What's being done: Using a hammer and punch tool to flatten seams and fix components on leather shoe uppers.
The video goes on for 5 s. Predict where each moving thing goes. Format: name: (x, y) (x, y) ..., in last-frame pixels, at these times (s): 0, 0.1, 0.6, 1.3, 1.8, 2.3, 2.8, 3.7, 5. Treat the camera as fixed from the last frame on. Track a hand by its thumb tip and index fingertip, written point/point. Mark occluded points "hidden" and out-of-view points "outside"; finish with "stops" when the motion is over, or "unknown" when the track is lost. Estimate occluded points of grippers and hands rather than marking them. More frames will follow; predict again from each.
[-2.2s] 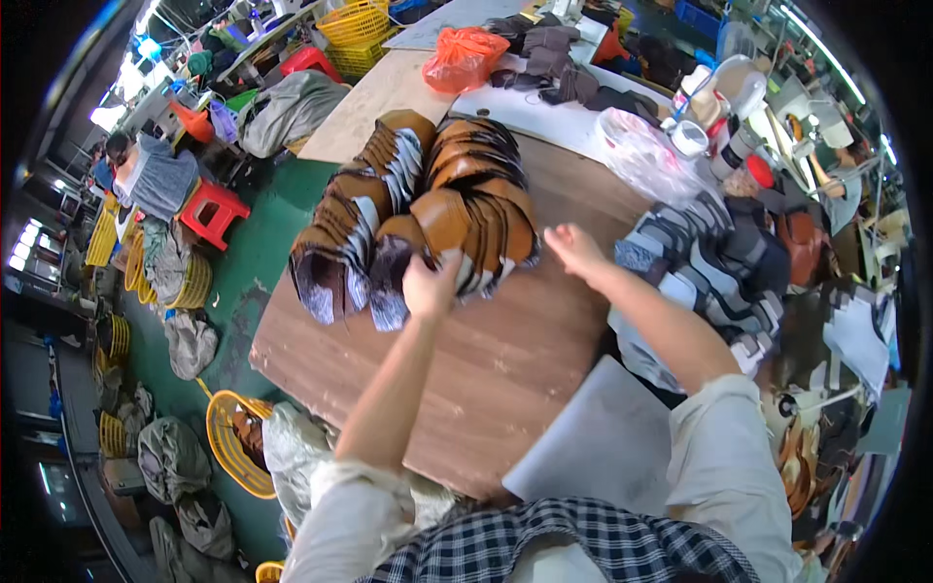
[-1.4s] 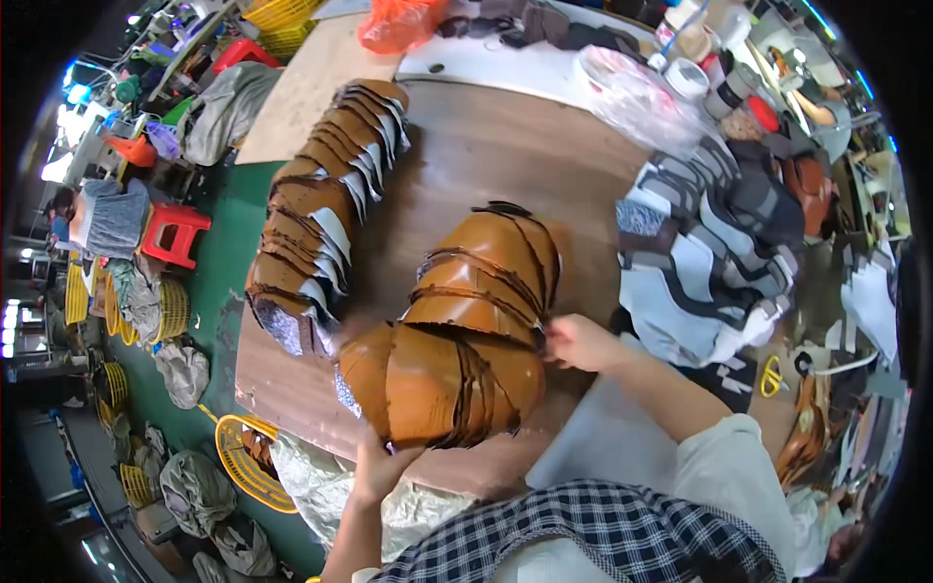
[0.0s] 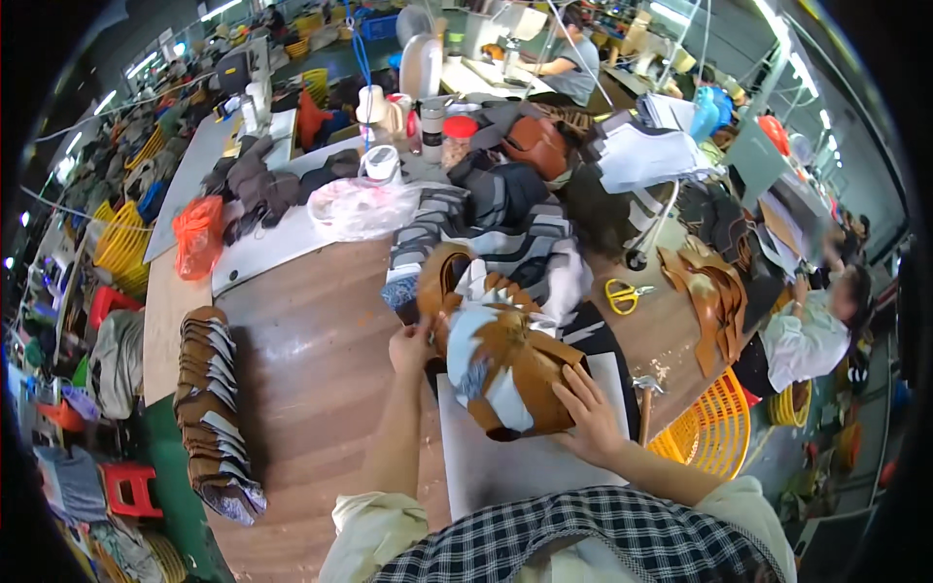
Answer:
stack of brown leather shoe uppers: (211, 408) (211, 408) (211, 408) (211, 408) (211, 408) (226, 416) (315, 483) (359, 531) (373, 395)
shoe upper with patterned lining: hidden hidden (307, 257) (315, 275) (363, 338) stops
left hand: (425, 318)/(424, 333) (432, 326)/(426, 334) (447, 340)/(425, 319) (343, 305)/(346, 301) (266, 454)/(248, 455) (225, 447)/(201, 464) (264, 526)/(272, 529) (277, 567)/(281, 530) (534, 491)/(536, 482)
right hand: (558, 438)/(556, 391) (565, 435)/(560, 397) (557, 436)/(564, 410) (511, 390)/(505, 383) (273, 330)/(269, 298) (279, 362)/(272, 331) (309, 380)/(337, 383) (483, 540)/(459, 514) (607, 453)/(603, 447)

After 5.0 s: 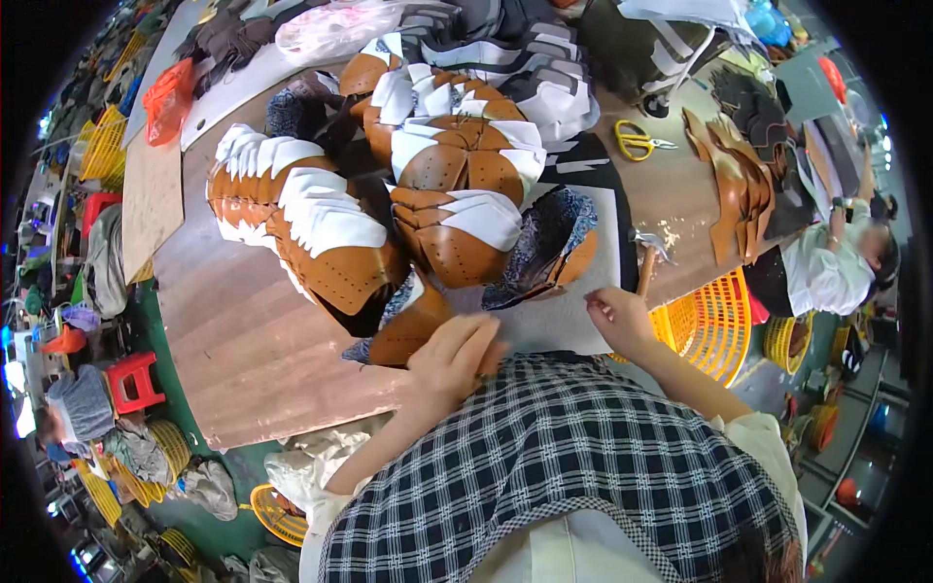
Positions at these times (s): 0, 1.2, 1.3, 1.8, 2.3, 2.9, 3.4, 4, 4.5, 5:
metal hammer with wooden handle: (650, 255) (649, 252) (664, 264) (683, 302) (658, 336) (656, 332) (654, 323) (672, 328) (662, 344) (662, 301)
thin metal punch: hidden hidden hidden (604, 289) (599, 377) (581, 313) (583, 317) (573, 318) (575, 308) hidden
brown leather shoe upper: (536, 245) (583, 252) (575, 242) (608, 240) (601, 345) (609, 350) (607, 350) (603, 349) (603, 351) (433, 369)
brown leather shoe upper: (571, 262) (579, 255) (577, 242) (554, 234) stops
left hand: (491, 337)/(492, 325) (575, 293)/(583, 284) (573, 283)/(586, 266) (602, 278)/(604, 277) (607, 378)/(609, 392) (589, 316)/(587, 315) (594, 321)/(590, 318) (582, 321)/(581, 319) (585, 317)/(581, 318) (485, 426)/(480, 432)
right hand: (594, 308)/(591, 299) (645, 281)/(650, 244) (656, 294)/(662, 255) (668, 293)/(667, 287) (643, 331)/(637, 314) (651, 333)/(642, 316) (651, 328)/(646, 317) (664, 334)/(666, 317) (656, 338)/(649, 323) (656, 310)/(653, 294)

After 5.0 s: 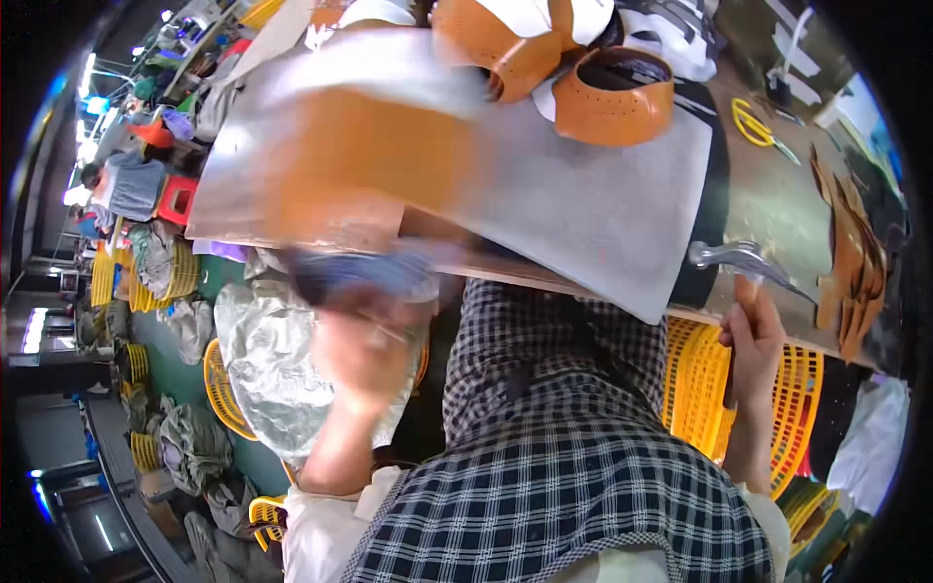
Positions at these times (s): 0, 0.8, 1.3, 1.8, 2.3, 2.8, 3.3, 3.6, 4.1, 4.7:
metal hammer with wooden handle: (748, 268) (791, 269) (713, 304) (723, 313) (771, 282) (740, 313) (748, 262) (736, 262) (781, 259) (712, 289)
thin metal punch: hidden hidden (625, 228) (638, 241) (628, 229) (621, 205) (292, 254) (252, 166) (381, 168) (601, 212)
brown leather shoe upper: (372, 168) (281, 191) (281, 191) (281, 191) (281, 191) (281, 191) (281, 191) hidden hidden hidden
brown leather shoe upper: (612, 99) (645, 264) (645, 312) (650, 310) (647, 306) (652, 310) (303, 165) (269, 174) (284, 175) (284, 175)
brown leather shoe upper: (372, 97) (372, 97) (372, 97) (372, 97) (372, 97) (372, 97) (372, 97) (372, 97) (642, 251) (641, 297)
left hand: (395, 301)/(383, 305) (595, 358)/(600, 349) (645, 248)/(637, 245) (650, 260)/(647, 251) (640, 249)/(640, 246) (648, 238)/(642, 234) (317, 207)/(305, 217) (260, 173)/(252, 183) (601, 387)/(603, 379) (621, 228)/(613, 220)
right hand: (732, 306)/(734, 280) (767, 308)/(774, 276) (717, 335)/(718, 310) (728, 340)/(730, 308) (753, 324)/(764, 296) (730, 334)/(731, 304) (734, 303)/(737, 276) (722, 296)/(723, 275) (758, 301)/(762, 284) (710, 319)/(710, 289)

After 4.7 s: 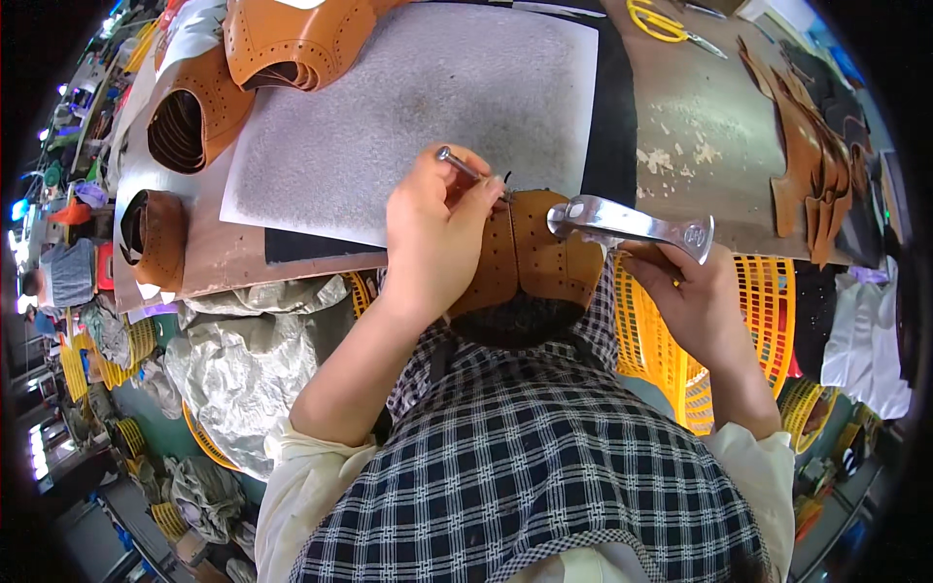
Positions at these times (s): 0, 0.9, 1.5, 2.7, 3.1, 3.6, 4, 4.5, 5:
stack of brown leather shoe uppers: (299, 39) (299, 39) (299, 39) outside outside stops
metal hammer with wooden handle: (630, 229) (675, 180) (643, 240) (631, 197) (603, 232) (685, 196) (631, 232) (639, 242) (671, 248)
thin metal punch: (464, 168) (458, 169) (478, 159) hidden (544, 83) (534, 220) (519, 326) (500, 189) (492, 187)
brown leather shoe upper: (522, 265) (516, 264) (519, 265) (149, 235) stops
brown leather shoe upper: hidden hidden hidden (244, 37) outside outside (551, 270) stops
brown leather shoe upper: hidden hidden hidden (353, 75) (532, 32) (502, 33) stops
brown leather shoe upper: hidden hidden hidden (391, 61) (553, 76) (502, 69) stops
left hand: (494, 179)/(481, 173) (487, 183)/(481, 179) (492, 173)/(488, 179) (377, 125)/(356, 131) (521, 95)/(502, 84) (508, 234)/(506, 229) (502, 339)/(494, 323) (524, 208)/(517, 203) (520, 206)/(516, 199)
right hand: (634, 265)/(626, 230) (651, 232)/(650, 191) (633, 253)/(622, 208) (625, 241)/(625, 213) (614, 264)/(613, 234) (669, 232)/(673, 211) (641, 271)/(633, 244) (641, 280)/(637, 240) (660, 271)/(659, 234)

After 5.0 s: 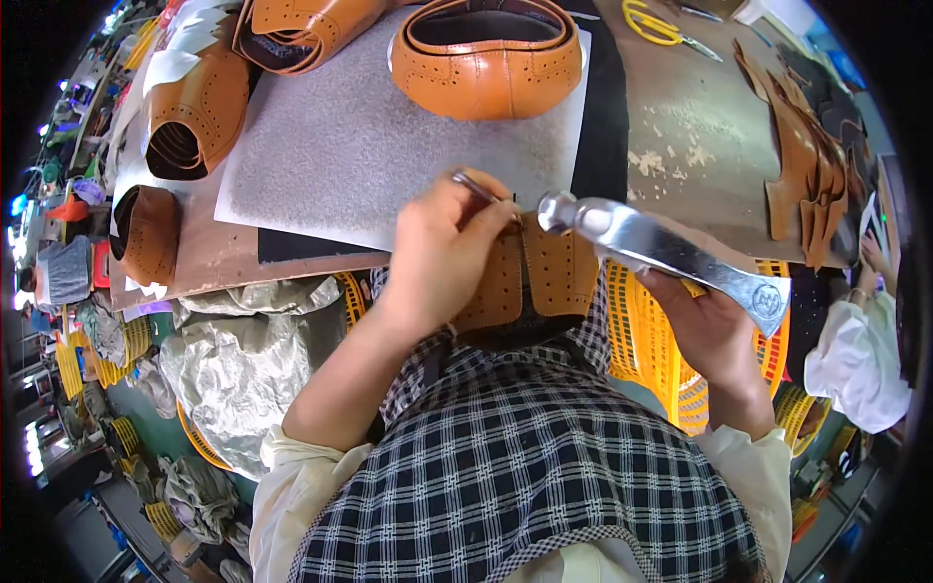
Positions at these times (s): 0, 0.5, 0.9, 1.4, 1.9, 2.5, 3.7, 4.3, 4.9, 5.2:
metal hammer with wooden handle: (656, 249) (657, 242) (605, 215) (711, 160) (671, 156) (666, 153) (656, 176) (602, 198) (615, 233) (623, 235)
thin metal punch: (478, 191) hidden hidden hidden hidden hidden hidden hidden (456, 165) (468, 175)
brown leather shoe upper: (525, 277) (540, 280) (503, 279) (150, 228) (144, 234) stops
brown leather shoe upper: (485, 38) (485, 38) (485, 38) (485, 38) (485, 38) (485, 38) (480, 41) (491, 272) (498, 268) (502, 269)
left hand: (506, 209)/(502, 202) (512, 215)/(504, 215) (462, 367)/(462, 355) (128, 233)/(123, 236) (462, 217)/(464, 199) (442, 242)/(440, 236) (439, 128)/(445, 76) (458, 374)/(475, 355) (477, 186)/(475, 181) (489, 193)/(481, 193)
right hand: (646, 273)/(644, 235) (646, 277)/(647, 239) (612, 260)/(603, 229) (700, 177)/(704, 157) (673, 177)/(687, 166) (674, 173)/(683, 162) (653, 211)/(650, 202) (622, 237)/(621, 212) (618, 272)/(611, 238) (623, 272)/(619, 240)

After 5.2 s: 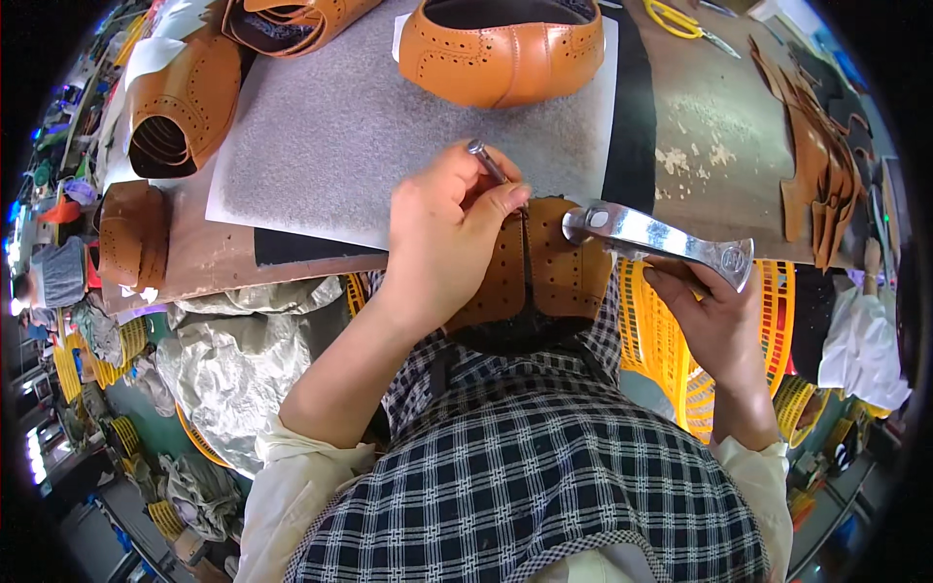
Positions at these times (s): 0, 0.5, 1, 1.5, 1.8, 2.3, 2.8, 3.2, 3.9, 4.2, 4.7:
metal hammer with wooden handle: (656, 239) (684, 228) (680, 230) (670, 184) (673, 137) (692, 154) (643, 241) (650, 242) (729, 194) (814, 157) (643, 189)
thin metal punch: (493, 168) (479, 167) hidden hidden hidden (530, 105) (419, 191) (482, 169) (470, 170) (498, 180) hidden
brown leather shoe upper: (529, 273) (530, 272) (536, 283) (440, 257) (122, 240) stops
brown leather shoe upper: (501, 51) (501, 51) (501, 51) (501, 51) (501, 51) (501, 48) (525, 270) (530, 271) (529, 270) (535, 271) (509, 267)
left hand: (516, 188)/(508, 188) (509, 191)/(502, 185) (506, 195)/(501, 190) (345, 354)/(340, 350) (113, 239)/(111, 254) (495, 136)/(477, 128) (484, 231)/(476, 231) (507, 190)/(504, 180) (490, 189)/(493, 187) (512, 203)/(504, 195) (463, 378)/(462, 369)
right hand: (654, 277)/(654, 244) (674, 262)/(671, 231) (663, 275)/(659, 229) (661, 234)/(653, 210) (677, 169)/(665, 162) (686, 186)/(678, 175) (646, 280)/(642, 249) (647, 280)/(646, 245) (706, 247)/(716, 219) (756, 261)/(757, 196) (648, 244)/(638, 215)

